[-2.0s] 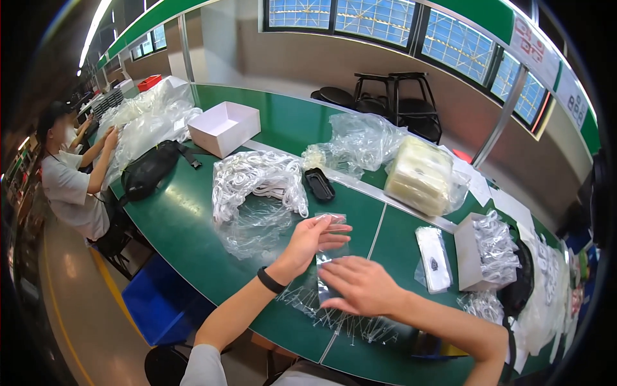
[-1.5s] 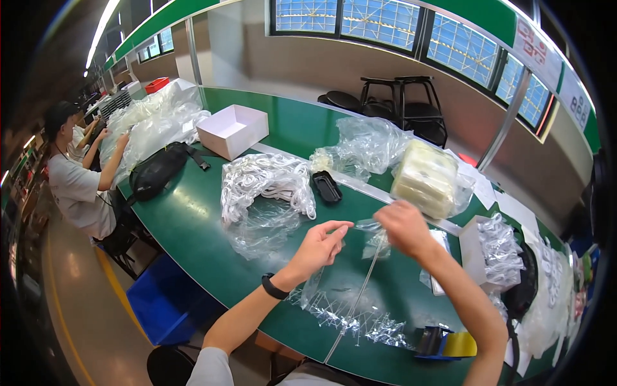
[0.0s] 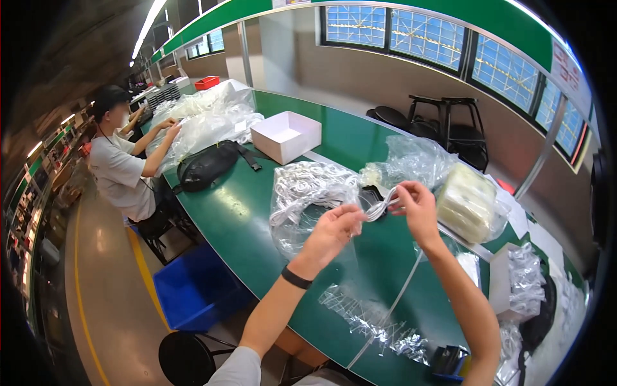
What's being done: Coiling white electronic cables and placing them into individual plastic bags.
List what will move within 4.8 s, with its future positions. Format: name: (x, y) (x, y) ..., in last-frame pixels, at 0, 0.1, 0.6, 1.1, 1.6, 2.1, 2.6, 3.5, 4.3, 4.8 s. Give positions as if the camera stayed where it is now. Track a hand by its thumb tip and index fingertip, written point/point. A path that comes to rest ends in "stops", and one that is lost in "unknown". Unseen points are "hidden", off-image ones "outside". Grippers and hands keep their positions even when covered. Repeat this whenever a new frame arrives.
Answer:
coiled white cable: (380, 207) (393, 203) (415, 206) (410, 218) (394, 225) (391, 241) (402, 246) (398, 262) (393, 264) (384, 252)
small clear plastic bag: (349, 246) (355, 250) (370, 227) (360, 249) (360, 259) (376, 261) (378, 268) (384, 275) (388, 275) (384, 250)
left hand: (357, 213)/(362, 208) (358, 212)/(363, 212) (368, 218)/(372, 223) (372, 223)/(377, 233) (375, 226)/(384, 230) (384, 237)/(393, 237) (383, 242)/(397, 249) (395, 255)/(408, 256) (399, 248)/(411, 254) (392, 240)/(395, 232)
right hand: (399, 188)/(396, 188) (413, 185)/(410, 185) (441, 187)/(437, 180) (429, 201)/(425, 196) (415, 208)/(409, 205) (407, 222)/(407, 219) (424, 227)/(422, 221) (417, 246)/(414, 241) (412, 247)/(413, 235) (396, 250)/(400, 242)

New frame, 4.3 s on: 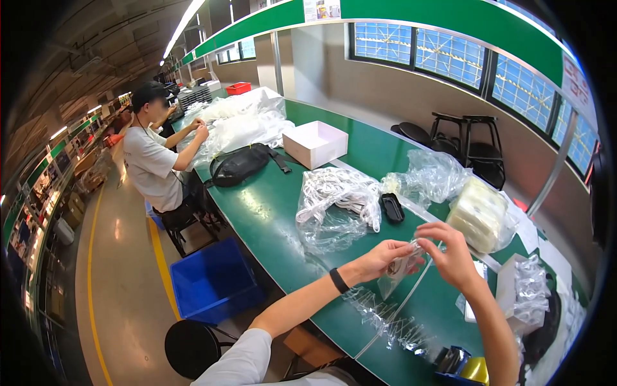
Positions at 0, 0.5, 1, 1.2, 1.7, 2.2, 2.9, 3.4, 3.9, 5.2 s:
coiled white cable: (403, 261) (396, 250) (396, 260) (403, 255) (402, 261) (407, 261) (408, 265) (476, 280) (499, 345) hidden
small clear plastic bag: (398, 270) (396, 249) (400, 255) (406, 250) (407, 255) (411, 254) (410, 256) (472, 282) (497, 343) hidden
small clear plastic bag: (441, 252) (441, 252) (441, 252) (441, 252) (441, 252) (441, 252) (441, 252) (441, 252) (441, 252) (375, 238)
left hand: (410, 247)/(421, 254) (404, 239)/(407, 233) (407, 238)/(411, 236) (401, 235)/(407, 233) (403, 238)/(408, 236) (406, 241)/(409, 237) (405, 250)/(407, 249) (404, 252)/(410, 253) (410, 261)/(414, 263) (373, 222)/(386, 223)
right hand: (421, 244)/(422, 234) (406, 248)/(411, 242) (416, 241)/(419, 243) (421, 238)/(425, 241) (425, 244)/(426, 245) (428, 245)/(427, 247) (427, 249)/(424, 249) (496, 269)/(487, 269) (503, 328)/(509, 325) (377, 250)/(375, 233)

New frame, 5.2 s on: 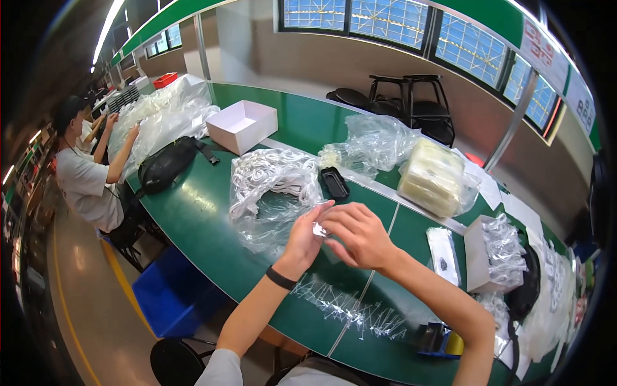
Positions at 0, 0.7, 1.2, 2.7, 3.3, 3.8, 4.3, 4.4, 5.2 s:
small clear plastic bag: (320, 228) (326, 213) (359, 254) (449, 320) (447, 304) (445, 305) (451, 316) stops
coiled white cable: hidden hidden (471, 256) (471, 286) (477, 273) (471, 286) (440, 298) stops
left hand: (317, 206)/(332, 203) (312, 207)/(323, 200) (356, 225)/(360, 228) (431, 293)/(435, 308) (426, 290)/(423, 295) (426, 289)/(426, 298) (431, 297)/(433, 300) stops
right hand: (326, 240)/(320, 222) (266, 200)/(270, 199) (477, 240)/(476, 243) (482, 279)/(480, 269) (488, 269)/(487, 256) (483, 285)/(480, 275) (464, 289)/(460, 278) stops

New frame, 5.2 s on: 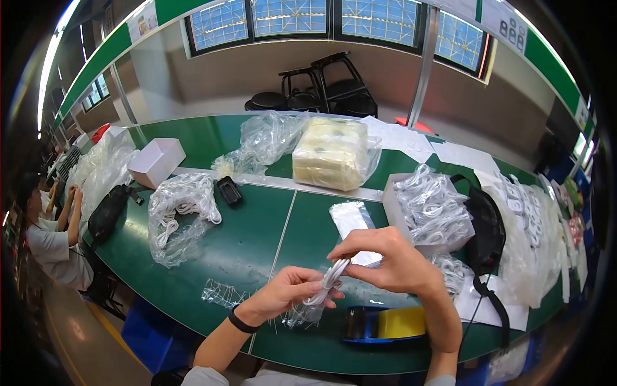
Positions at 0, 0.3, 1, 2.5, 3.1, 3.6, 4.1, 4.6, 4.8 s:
small clear plastic bag: (310, 304) (311, 300) (319, 302) (321, 275) (333, 283) (316, 266) (334, 289) (448, 273) hidden
coiled white cable: (327, 282) (332, 274) (329, 283) (322, 275) (333, 285) (316, 269) (336, 292) (450, 273) hidden
left hand: (321, 283)/(337, 281) (321, 279)/(334, 272) (328, 287)/(340, 276) (319, 274)/(322, 259) (331, 290)/(329, 264) (330, 285)/(327, 257) (331, 310)/(328, 272) (191, 259)/(189, 249) (174, 233)/(173, 228)
right hand: (347, 270)/(337, 259) (348, 266)/(343, 257) (337, 272)/(340, 261) (344, 262)/(348, 257) (347, 269)/(349, 263) (330, 258)/(338, 253) (350, 307)/(349, 281) (453, 269)/(459, 259) (403, 264)/(406, 252)

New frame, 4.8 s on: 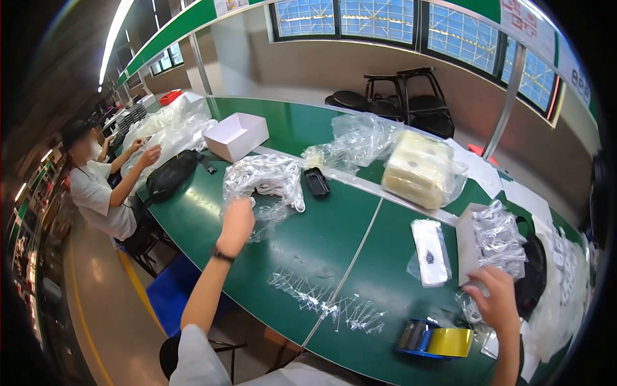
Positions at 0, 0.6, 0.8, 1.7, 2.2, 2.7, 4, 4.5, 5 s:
coiled white cable: hidden (271, 234) (285, 241) (377, 228) (375, 234) (376, 249) (329, 240) (357, 247) (418, 219)
small clear plastic bag: hidden (424, 254) (427, 253) (444, 200) (394, 215) (407, 255) (353, 245) (355, 275) (364, 223)
left hand: (249, 211)/(249, 205) (267, 237)/(271, 226) (281, 246)/(287, 235) (385, 221)/(388, 227) (393, 221)/(399, 234) (393, 256)/(391, 261) (352, 247)/(347, 248) (368, 250)/(366, 245) (350, 215)/(352, 217)
right hand: (469, 288)/(474, 277) (424, 261)/(425, 245) (432, 246)/(433, 245) (454, 191)/(446, 199) (402, 231)/(399, 218) (472, 207)/(455, 212) (361, 231)/(363, 231) (360, 253)/(371, 244) (437, 217)/(448, 202)

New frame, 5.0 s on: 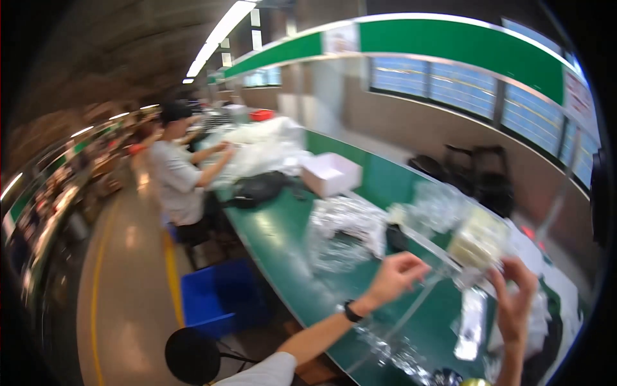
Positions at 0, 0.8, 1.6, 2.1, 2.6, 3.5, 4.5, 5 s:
coiled white cable: (477, 276) (501, 289) (485, 312) (477, 310) (469, 298) (445, 285) (431, 274) (432, 283)
small clear plastic bag: (431, 275) (444, 296) (449, 316) (442, 335) (441, 321) (432, 305) (427, 280) (430, 287)
left hand: (423, 266)/(422, 269) (436, 291)/(437, 295) (447, 314)/(451, 310) (455, 326)/(461, 319) (455, 312)/(461, 302) (445, 290)/(450, 289) (435, 272)/(438, 265) (433, 270)/(435, 269)
right hand: (491, 276)/(501, 266) (519, 290)/(522, 282) (497, 315)/(502, 303) (494, 302)/(497, 296) (488, 283)/(489, 280) (460, 272)/(461, 265) (446, 263)/(445, 263) (448, 266)/(450, 267)

